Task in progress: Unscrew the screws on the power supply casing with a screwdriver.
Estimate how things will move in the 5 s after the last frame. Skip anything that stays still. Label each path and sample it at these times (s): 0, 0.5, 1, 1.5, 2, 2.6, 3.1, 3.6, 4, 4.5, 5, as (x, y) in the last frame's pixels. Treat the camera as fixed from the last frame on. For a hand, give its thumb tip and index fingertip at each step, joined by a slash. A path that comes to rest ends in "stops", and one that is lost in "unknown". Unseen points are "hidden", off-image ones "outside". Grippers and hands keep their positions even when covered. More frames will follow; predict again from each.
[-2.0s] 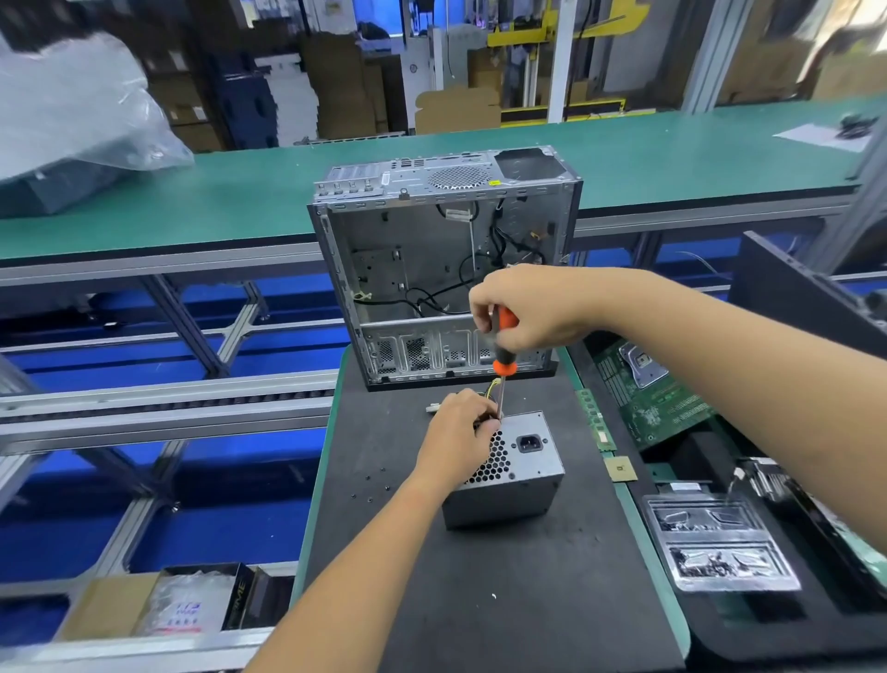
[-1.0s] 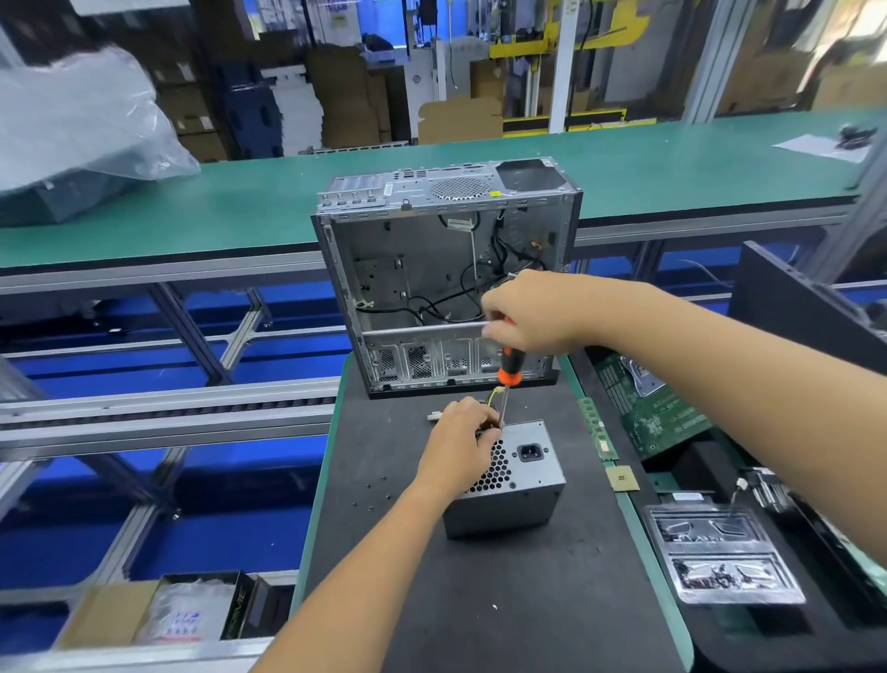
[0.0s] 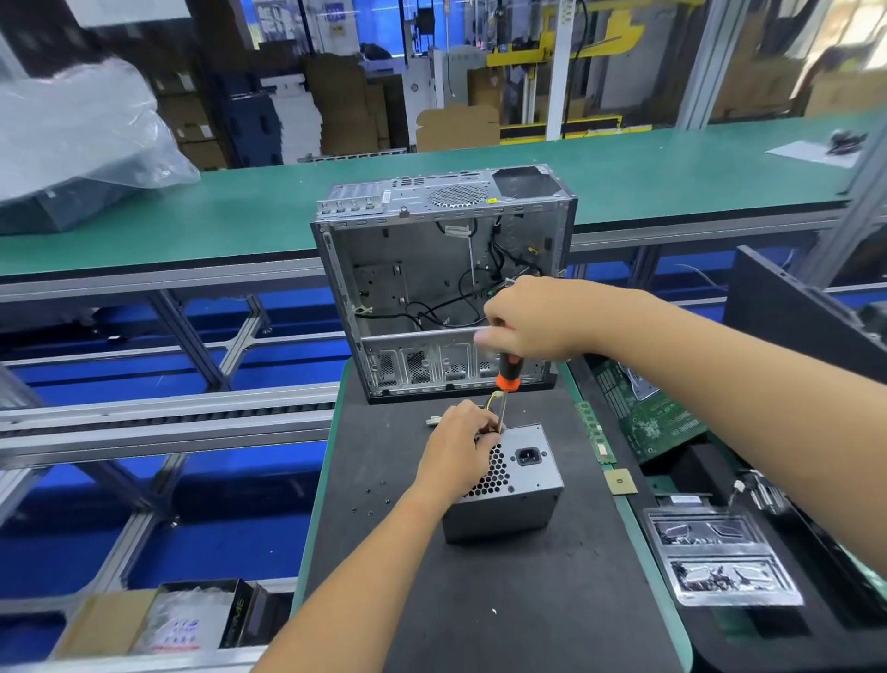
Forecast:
orange and black screwdriver: (507, 382) (509, 381) (517, 380) (530, 378) (437, 398) (411, 414) (462, 418) (460, 441) (452, 450) (449, 452) (448, 460)
left hand: (494, 430)/(502, 430) (493, 430)/(502, 431) (495, 428)/(499, 434) (497, 416)/(492, 431) (353, 467)/(365, 455) (336, 508)/(351, 501) (442, 481)/(448, 470) (449, 496)/(455, 495) (442, 492)/(451, 491) (438, 490)/(446, 493) (448, 503)/(452, 496)
right hand: (478, 342)/(508, 339) (515, 353)/(499, 344) (519, 353)/(513, 346) (523, 347)/(532, 339) (448, 382)/(457, 372) (422, 396)/(428, 391) (444, 375)/(469, 380) (442, 405)/(465, 406) (429, 424)/(446, 419) (420, 404)/(457, 408) (448, 446)/(438, 446)

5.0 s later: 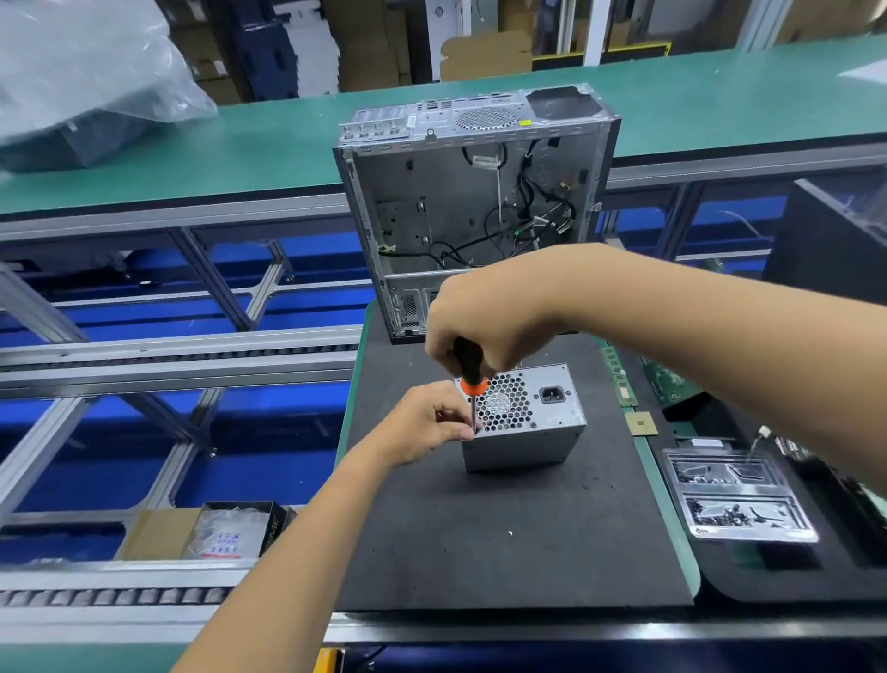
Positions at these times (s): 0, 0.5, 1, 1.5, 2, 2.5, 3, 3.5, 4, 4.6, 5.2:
orange and black screwdriver: (474, 384) (469, 388) (471, 381) (482, 375) (474, 379) (480, 372) (474, 380) (478, 374) (478, 372) (481, 341) (441, 337)
left hand: (470, 432)/(474, 426) (468, 431)/(471, 423) (468, 430)/(469, 423) (469, 429)/(471, 424) (471, 430)/(472, 424) (472, 430)/(476, 424) (472, 432)/(476, 425) (476, 434)/(479, 428) (480, 436)/(479, 428) (459, 409)/(455, 408) (369, 410)/(374, 412)
right hand: (474, 371)/(464, 370) (470, 375)/(447, 359) (476, 360)/(452, 356) (442, 326)/(470, 316) (471, 348)/(450, 347) (443, 335)/(484, 321) (467, 355)/(451, 347) (443, 342)/(467, 330) (454, 335)/(466, 332) (475, 311)/(491, 299) (439, 336)/(458, 314)

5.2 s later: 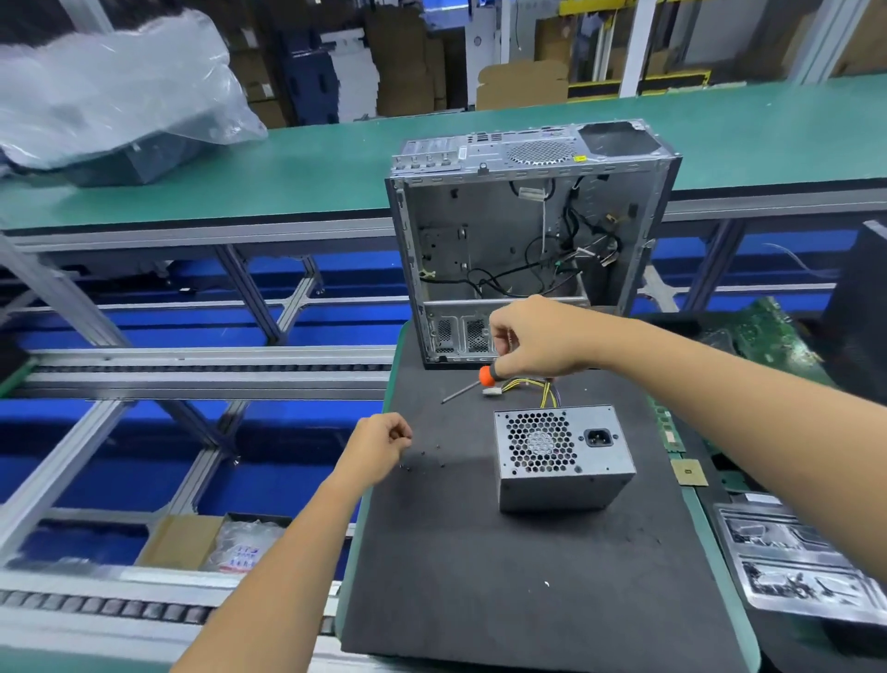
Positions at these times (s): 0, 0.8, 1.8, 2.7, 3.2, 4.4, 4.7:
orange and black screwdriver: (488, 375) (489, 374) (612, 413) (610, 421) stops
left hand: (403, 440)/(408, 442) (403, 433)/(408, 437) (576, 450)/(581, 462) (572, 461)/(575, 464) (567, 458)/(575, 464) (576, 472)/(580, 468) (575, 471)/(577, 466)
right hand: (486, 374)/(506, 352) (485, 372)/(498, 352) (596, 379)/(624, 367) (598, 388)/(622, 376) (591, 380)/(609, 375) (612, 390)/(584, 383) (593, 366)/(589, 368)

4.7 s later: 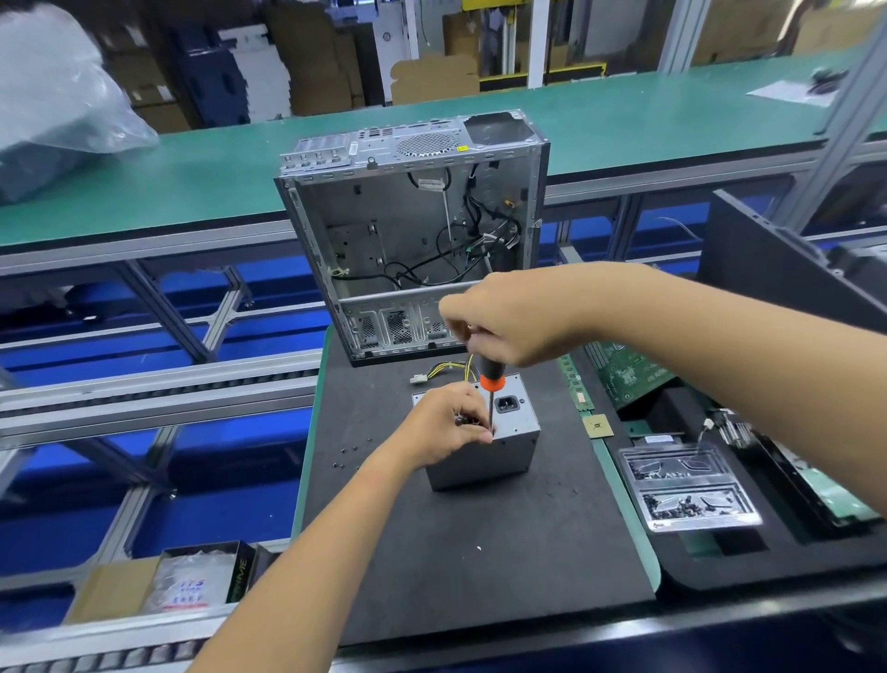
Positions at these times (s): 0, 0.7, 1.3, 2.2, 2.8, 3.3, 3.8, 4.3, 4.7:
right hand: (477, 337)/(473, 340) (456, 335)/(474, 339) (465, 346)/(478, 333) (493, 360)/(476, 351) (465, 326)/(492, 328) (495, 350)/(484, 345) (497, 361)/(481, 356) (469, 336)/(503, 334) (481, 329)/(512, 334)

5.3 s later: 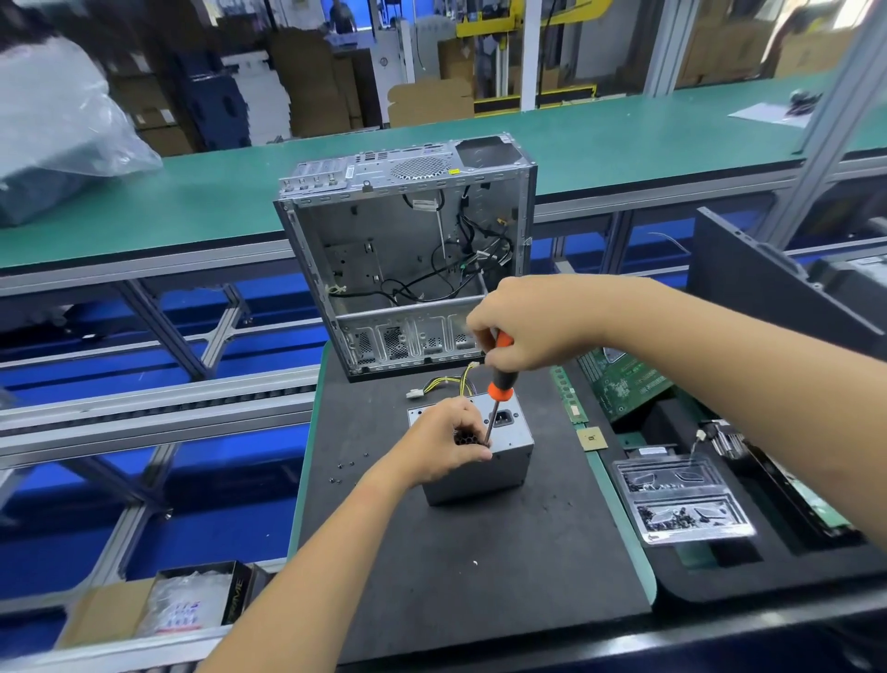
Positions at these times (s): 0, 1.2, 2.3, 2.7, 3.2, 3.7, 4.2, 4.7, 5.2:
orange and black screwdriver: (500, 390) (506, 348) (390, 386) (404, 381) (489, 351) (499, 366) (495, 363) (485, 368) (483, 361)
left hand: (491, 455)/(486, 448) (472, 407)/(462, 414) (343, 470)/(354, 468) (352, 425)/(360, 425) (485, 408)/(488, 411) (480, 415)/(483, 420) (479, 413)/(482, 418) (484, 418)/(485, 419) (491, 413)/(487, 417)
right hand: (488, 353)/(498, 352) (507, 336)/(543, 328) (382, 382)/(417, 374) (402, 376)/(413, 364) (481, 323)/(498, 320) (488, 343)/(511, 335) (487, 335)/(512, 325) (468, 351)/(494, 330) (454, 309)/(475, 314)

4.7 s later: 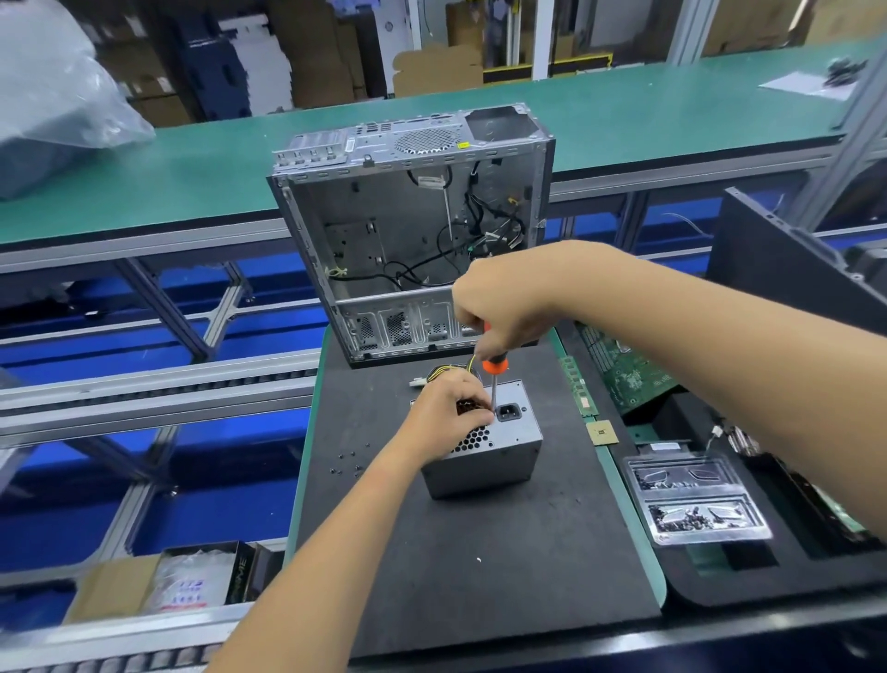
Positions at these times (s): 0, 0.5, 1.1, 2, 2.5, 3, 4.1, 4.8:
left hand: (491, 414)/(492, 416) (499, 410)/(494, 413) (491, 413)/(491, 412) (493, 414)/(492, 416) (492, 415)/(494, 416) (492, 415)/(493, 416) (461, 412)/(489, 413) (480, 412)/(493, 413)
right hand: (477, 346)/(506, 325) (462, 300)/(485, 306) (505, 338)/(489, 354) (486, 336)/(466, 330) (461, 305)/(492, 306) (492, 325)/(480, 320) (498, 333)/(470, 319) (471, 328)/(477, 317)

